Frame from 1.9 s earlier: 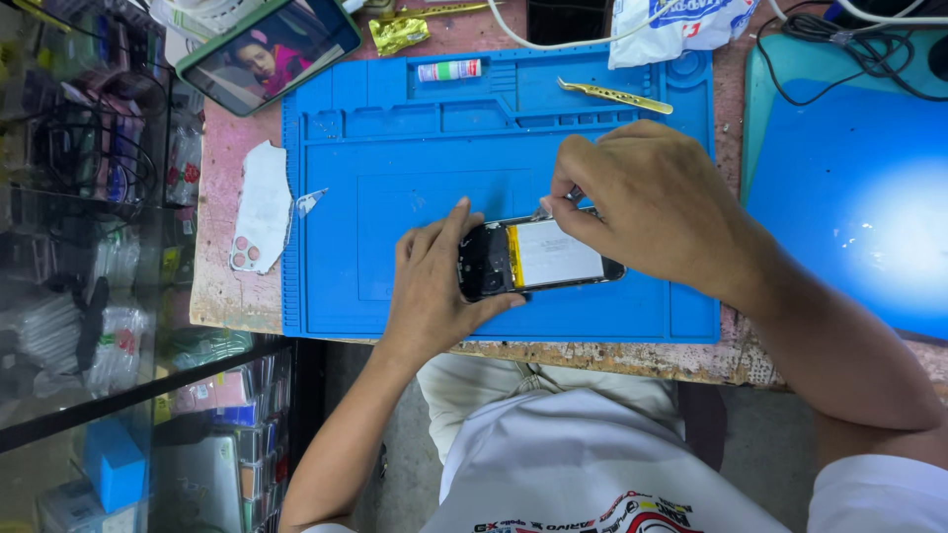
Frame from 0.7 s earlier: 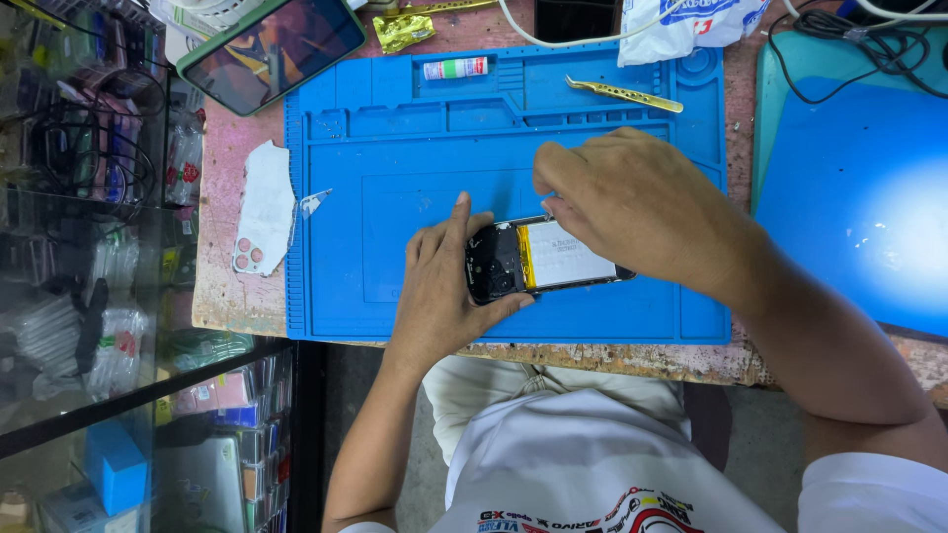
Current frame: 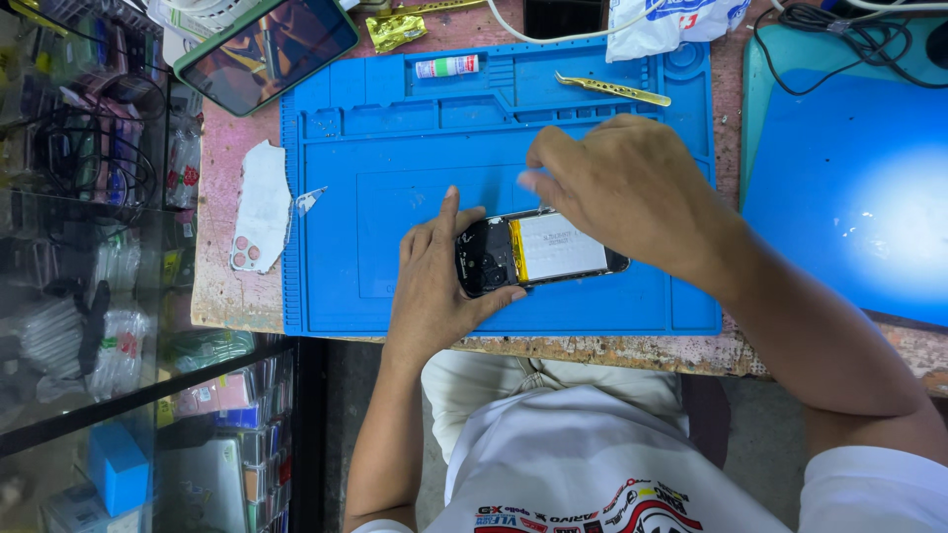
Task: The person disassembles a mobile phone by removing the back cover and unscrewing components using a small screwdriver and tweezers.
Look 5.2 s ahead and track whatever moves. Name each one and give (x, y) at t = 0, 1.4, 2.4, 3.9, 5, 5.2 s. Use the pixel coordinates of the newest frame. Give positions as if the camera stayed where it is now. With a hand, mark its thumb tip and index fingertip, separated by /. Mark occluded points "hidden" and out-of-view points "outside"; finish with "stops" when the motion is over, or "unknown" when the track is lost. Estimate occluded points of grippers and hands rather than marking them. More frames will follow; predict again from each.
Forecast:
small red-capped screwdriver: hidden (558, 176) (590, 162) hidden (598, 171) (596, 164)
left hand: (521, 300)/(445, 189) (520, 226)/(512, 193) (375, 159)/(354, 156) (528, 297)/(469, 201) stops
right hand: (536, 186)/(559, 165) (540, 186)/(556, 157) (572, 171)/(593, 151) (560, 189)/(581, 166) (577, 175)/(571, 134) (585, 173)/(573, 136)

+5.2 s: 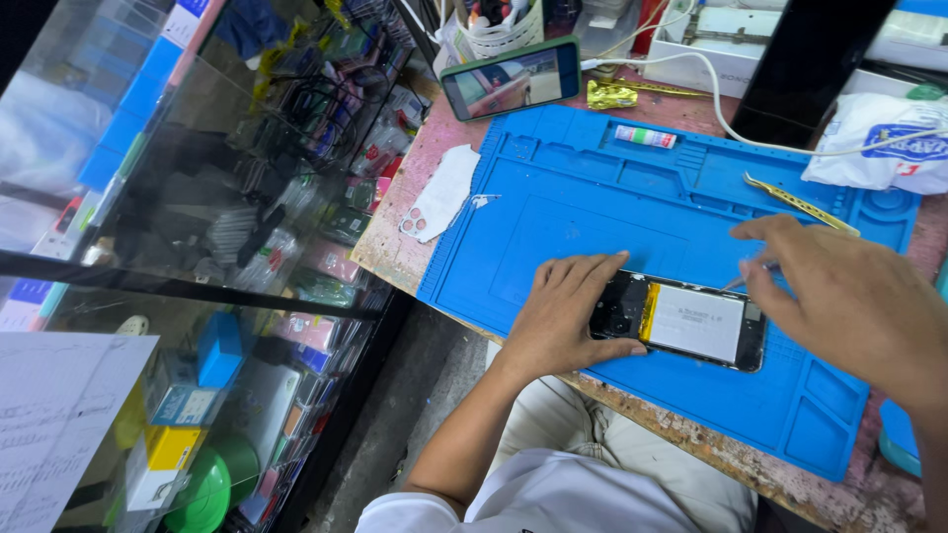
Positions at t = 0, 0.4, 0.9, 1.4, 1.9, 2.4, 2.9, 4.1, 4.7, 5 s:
opened smartphone with exposed battery: (677, 320) (681, 313) (691, 309) stops
small red-capped screwdriver: (760, 266) (754, 271) (769, 265) (786, 259) (823, 248) (818, 239) (814, 273) (797, 265) (808, 264) (802, 270)
left hand: (641, 356)/(624, 250) (641, 352)/(626, 247) (648, 345)/(629, 246) (701, 297)/(705, 252) (563, 162)/(547, 171) (520, 161)/(506, 161) (510, 142)/(500, 145) (631, 343)/(614, 246) stops
right hand: (747, 270)/(746, 235) (743, 270)/(757, 241) (753, 273)/(763, 247) (772, 264)/(802, 245) (809, 261)/(847, 244) (810, 234)/(839, 195) (803, 265)/(845, 253) (785, 253)/(795, 225) (799, 269)/(802, 235) (787, 266)/(800, 240)

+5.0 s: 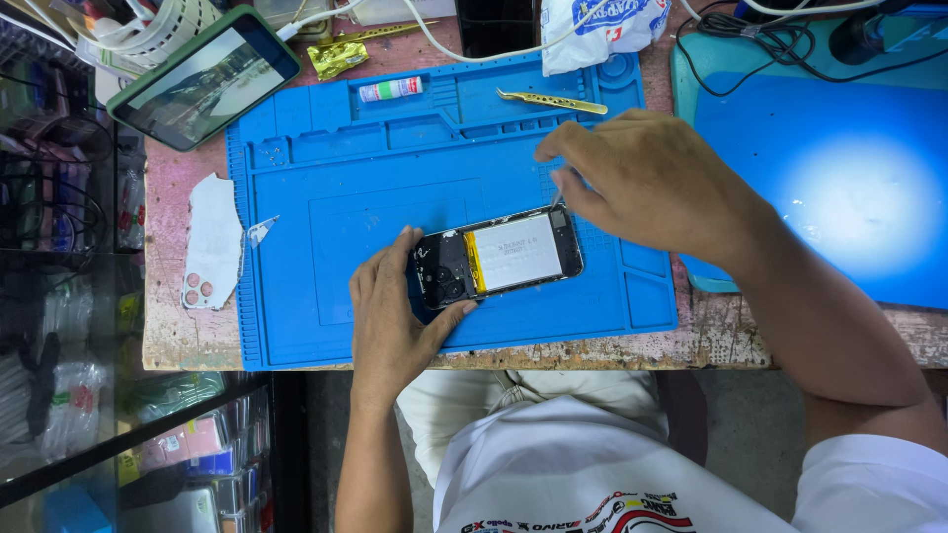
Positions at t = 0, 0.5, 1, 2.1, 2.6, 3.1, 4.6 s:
small red-capped screwdriver: (567, 182) (568, 181) (565, 173) (555, 215) hidden hidden (574, 215)
left hand: (474, 310)/(407, 230) (472, 312)/(405, 232) (510, 233)/(504, 212) (447, 270)/(432, 271) (446, 271)/(427, 268) (440, 267)/(434, 255) (546, 231)/(545, 221)
right hand: (555, 183)/(553, 155) (559, 188)/(557, 157) (552, 179)/(579, 142) (546, 210)/(576, 196) (550, 215)/(583, 198) (554, 216)/(567, 194) (583, 218)/(593, 201)

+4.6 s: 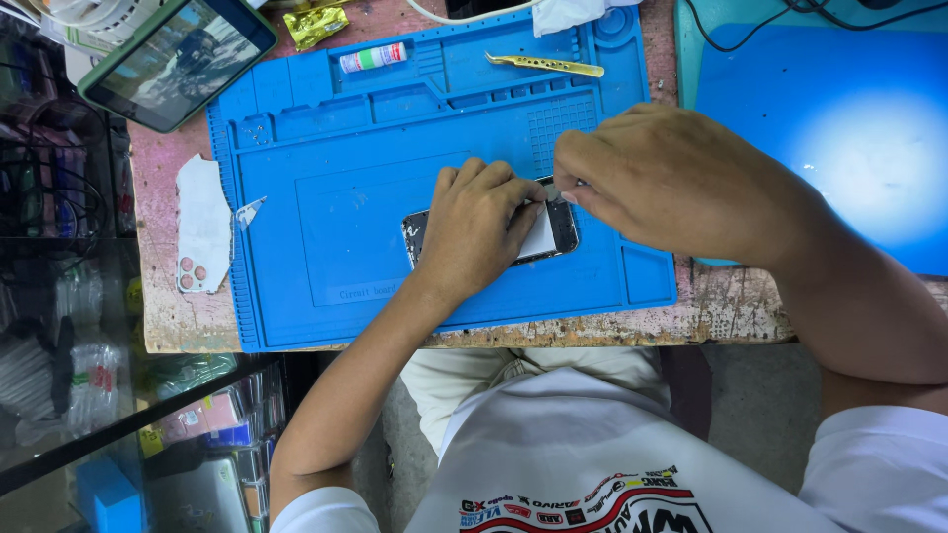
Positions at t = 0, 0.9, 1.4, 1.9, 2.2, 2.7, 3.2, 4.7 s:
small red-capped screwdriver: (563, 192) (575, 164) (582, 187) (575, 189) (574, 181) (574, 176) (573, 170) (561, 170)
left hand: (539, 209)/(538, 198) (275, 141)/(267, 149) (293, 155)/(276, 140) (460, 287)/(408, 191) (463, 286)/(403, 190) (462, 284)/(398, 184) (462, 283)/(393, 190) (498, 215)/(490, 207)
right hand: (573, 195)/(583, 177) (582, 178)/(598, 148) (577, 200)/(593, 174) (568, 194)/(581, 174) (566, 186)/(582, 165) (548, 202)/(551, 166) (549, 183)/(542, 139) (554, 182)/(578, 155)

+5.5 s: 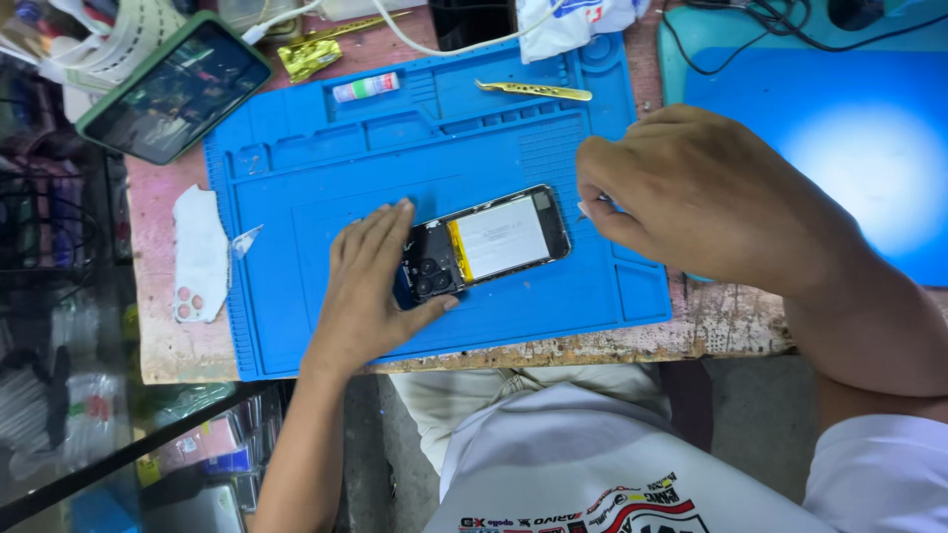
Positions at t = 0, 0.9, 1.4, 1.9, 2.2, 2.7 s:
small red-capped screwdriver: (601, 200) hidden hidden hidden (565, 231) (568, 236)
right hand: (589, 209)/(613, 193) (564, 222)/(584, 211) (559, 226)/(577, 211) (560, 238)/(553, 211) (554, 246)/(553, 211) (569, 248)/(561, 218)

